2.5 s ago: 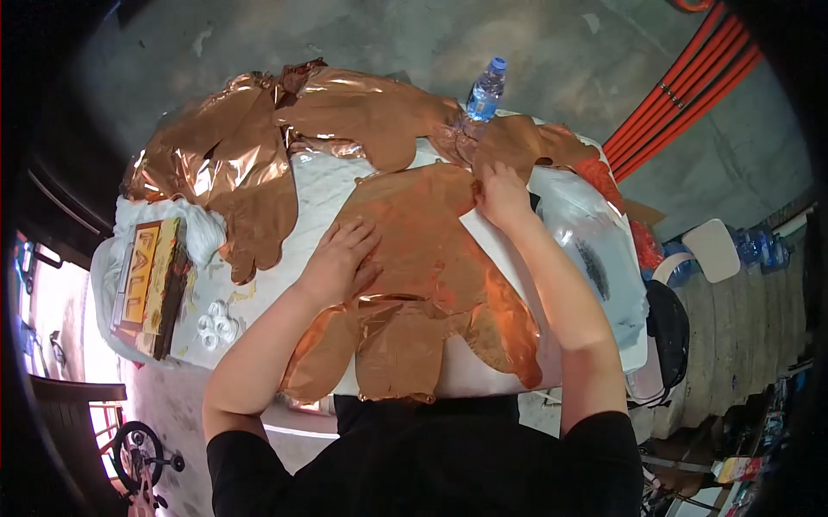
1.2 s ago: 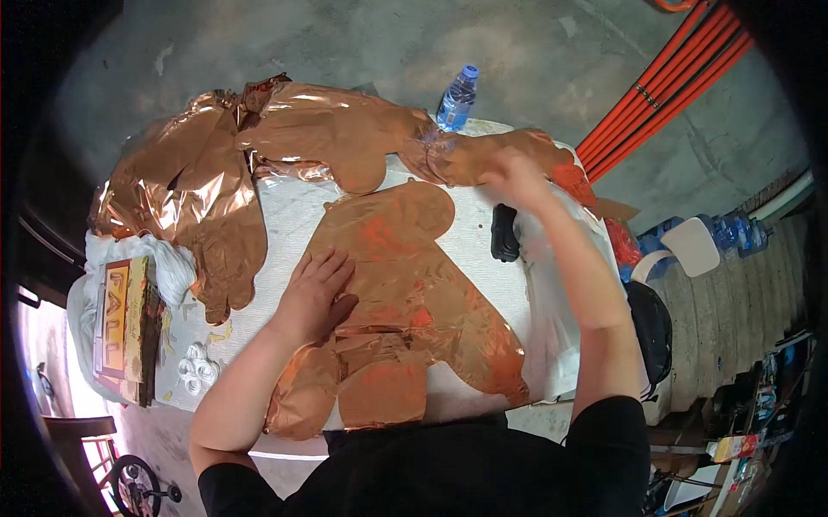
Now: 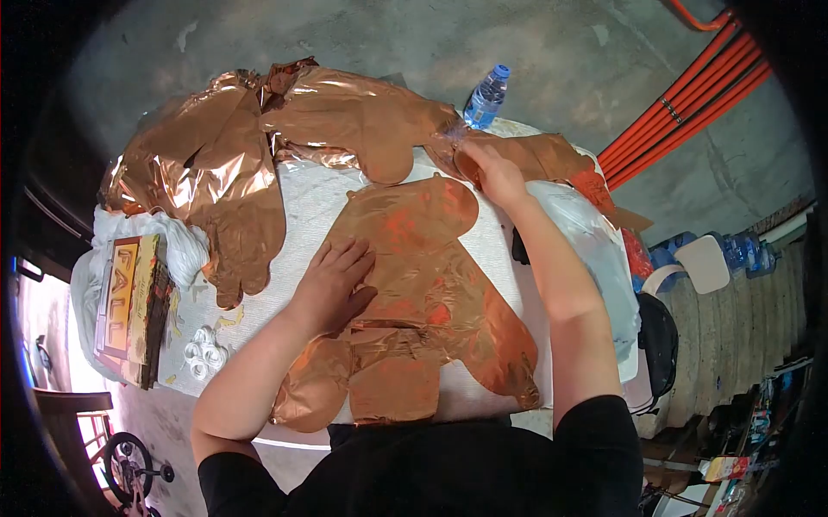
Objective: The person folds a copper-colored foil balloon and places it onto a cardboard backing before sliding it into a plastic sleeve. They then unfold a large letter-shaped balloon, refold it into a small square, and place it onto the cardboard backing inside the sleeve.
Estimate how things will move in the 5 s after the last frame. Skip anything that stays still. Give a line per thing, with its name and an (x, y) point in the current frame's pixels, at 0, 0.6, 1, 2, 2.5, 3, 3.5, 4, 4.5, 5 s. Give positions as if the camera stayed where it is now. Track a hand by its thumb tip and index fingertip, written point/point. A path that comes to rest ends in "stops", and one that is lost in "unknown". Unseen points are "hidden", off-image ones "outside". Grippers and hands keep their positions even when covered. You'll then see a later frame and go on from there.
copper foil balloon piece: (511, 155) (508, 155) (506, 156) (635, 74) (410, 304) (412, 311) (401, 310) (401, 314) (398, 310) (401, 301)
left hand: (367, 293)/(369, 254) (368, 292)/(369, 255) (368, 292)/(369, 255) (369, 290)/(370, 255) (356, 288)/(368, 257) (360, 288)/(371, 259) (353, 277)/(360, 238) (363, 281)/(366, 242) (343, 279)/(350, 245) (345, 276)/(349, 249)
right hand: (478, 163)/(478, 163) (467, 168)/(480, 169) (478, 163)/(487, 146) (667, 62)/(656, 44) (422, 360)/(393, 365) (396, 315)/(387, 268) (371, 318)/(377, 263) unknown

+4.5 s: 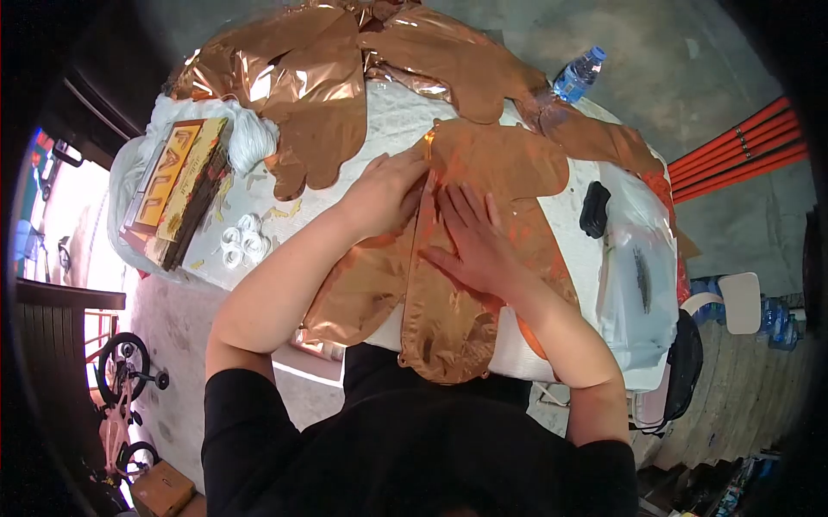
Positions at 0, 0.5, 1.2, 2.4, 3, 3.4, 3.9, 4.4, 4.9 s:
copper foil letter balloon: (386, 261) (386, 261) (401, 246) (492, 245) (488, 247) (467, 250) (448, 250) stops
left hand: (416, 196)/(431, 164) (417, 195)/(427, 171) (417, 177)/(423, 163) (498, 182)/(498, 157) (493, 183)/(505, 162) (485, 181)/(480, 172) (484, 177)/(473, 175) (487, 174)/(477, 173) (469, 158)/(471, 159)
right hand: (426, 249)/(445, 192) (429, 242)/(449, 187) (429, 240)/(452, 183) (559, 270)/(569, 267) (529, 250)/(530, 219) (478, 228)/(474, 217) (465, 233)/(496, 191) (485, 223)/(508, 185) (467, 233)/(497, 192)

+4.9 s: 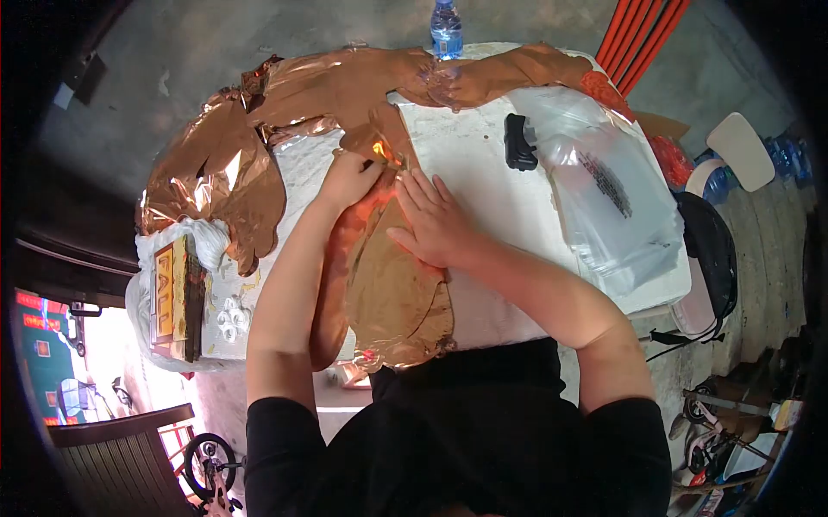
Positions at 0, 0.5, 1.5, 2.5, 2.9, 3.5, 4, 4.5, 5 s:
copper foil letter balloon: (386, 248) (382, 240) (354, 260) (385, 243) (386, 233) (387, 243) (384, 246) (385, 239) (387, 239)
left hand: (372, 165)/(378, 165) (402, 152)/(405, 135) (314, 289)/(282, 270) (337, 238)/(328, 214) (372, 260)/(353, 204) (374, 266)/(354, 206) (365, 312)/(357, 256) (358, 227)/(341, 182) (351, 205)/(330, 169)

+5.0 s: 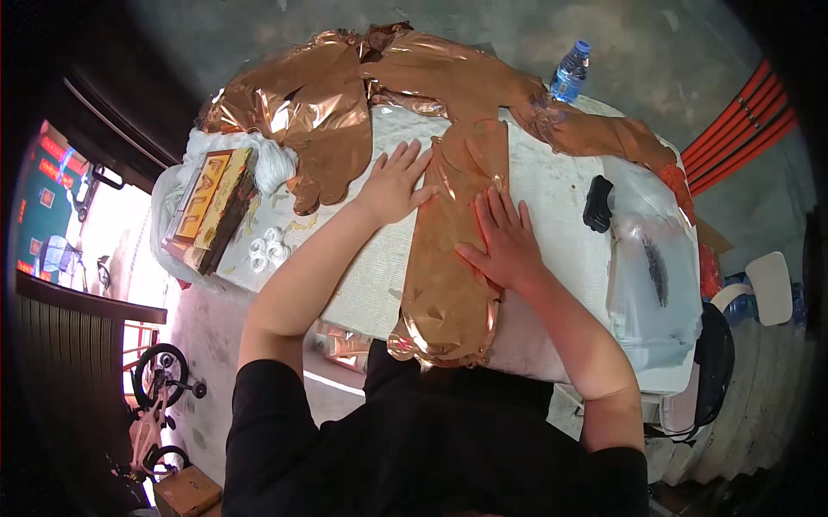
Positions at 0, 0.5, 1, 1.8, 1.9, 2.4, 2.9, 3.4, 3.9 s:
copper foil letter balloon: (455, 239) (455, 242) (456, 242) (460, 281) (461, 280) (462, 286) (463, 278) (467, 262) (475, 212)
left hand: (435, 194)/(427, 152) (433, 220)/(430, 173) (434, 201)/(433, 164) (413, 343)/(436, 314) (415, 347)/(441, 316) (405, 333)/(428, 313) (420, 293)/(438, 283) (423, 278)/(436, 267) (441, 242)/(439, 230)

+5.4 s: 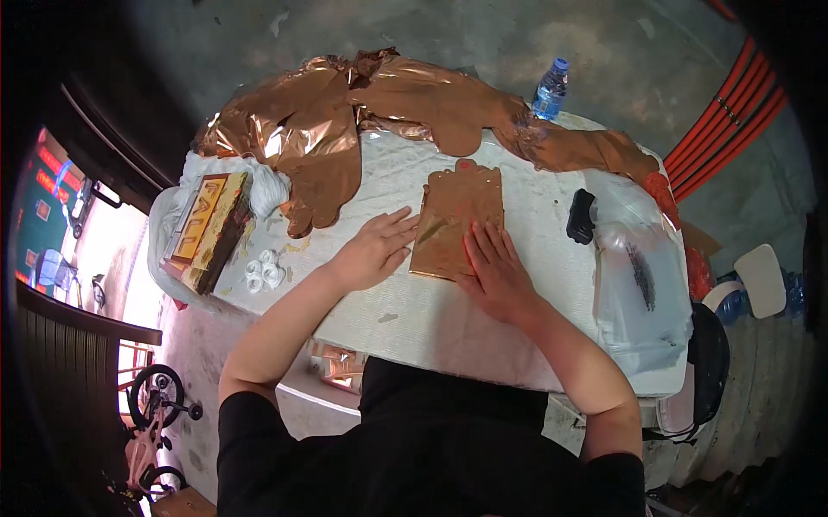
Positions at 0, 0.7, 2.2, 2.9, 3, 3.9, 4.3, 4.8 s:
left hand: (402, 254)/(419, 232) (421, 243)/(423, 217) (419, 222)/(427, 196) (433, 223)/(439, 202) (446, 250)/(456, 222) unknown

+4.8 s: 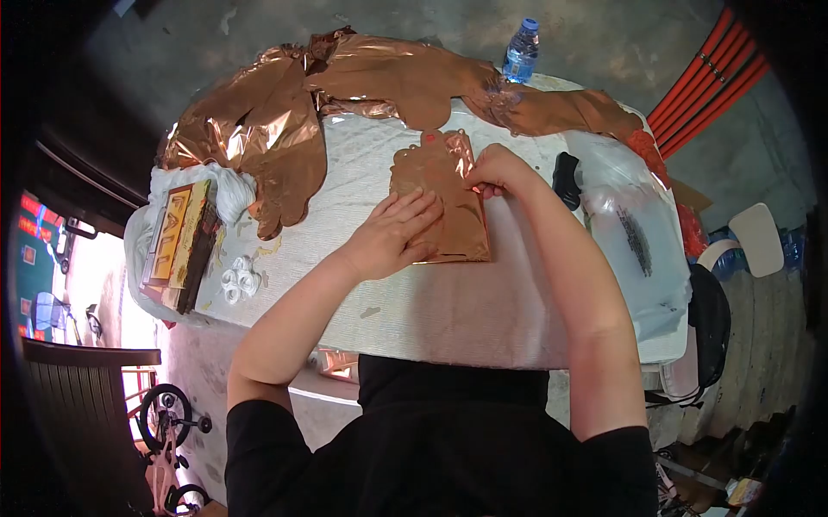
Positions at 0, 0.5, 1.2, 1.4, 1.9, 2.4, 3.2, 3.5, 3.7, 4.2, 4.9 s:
copper foil letter balloon: (441, 202) (440, 207) (443, 253) (444, 254) (447, 255) (435, 256) (434, 258) (434, 290) (432, 327) (430, 313) (425, 219)
left hand: (429, 249)/(438, 205) (385, 190)/(383, 179) (391, 219)/(393, 214) (391, 227)/(400, 220) (427, 284)/(441, 252) (429, 284)/(442, 251) (394, 276)/(417, 241) (395, 332)/(414, 281) (401, 364)/(411, 319) (383, 324)/(394, 310) (401, 247)/(399, 259)
right hand: (464, 185)/(475, 183) (469, 196)/(468, 190) (480, 221)/(476, 211) (485, 225)/(480, 223) (490, 234)/(488, 232) (446, 245)/(440, 213) (441, 259)/(445, 211) (444, 290)/(435, 237) (443, 327)/(431, 272) (469, 316)/(450, 264) (465, 225)/(454, 216)

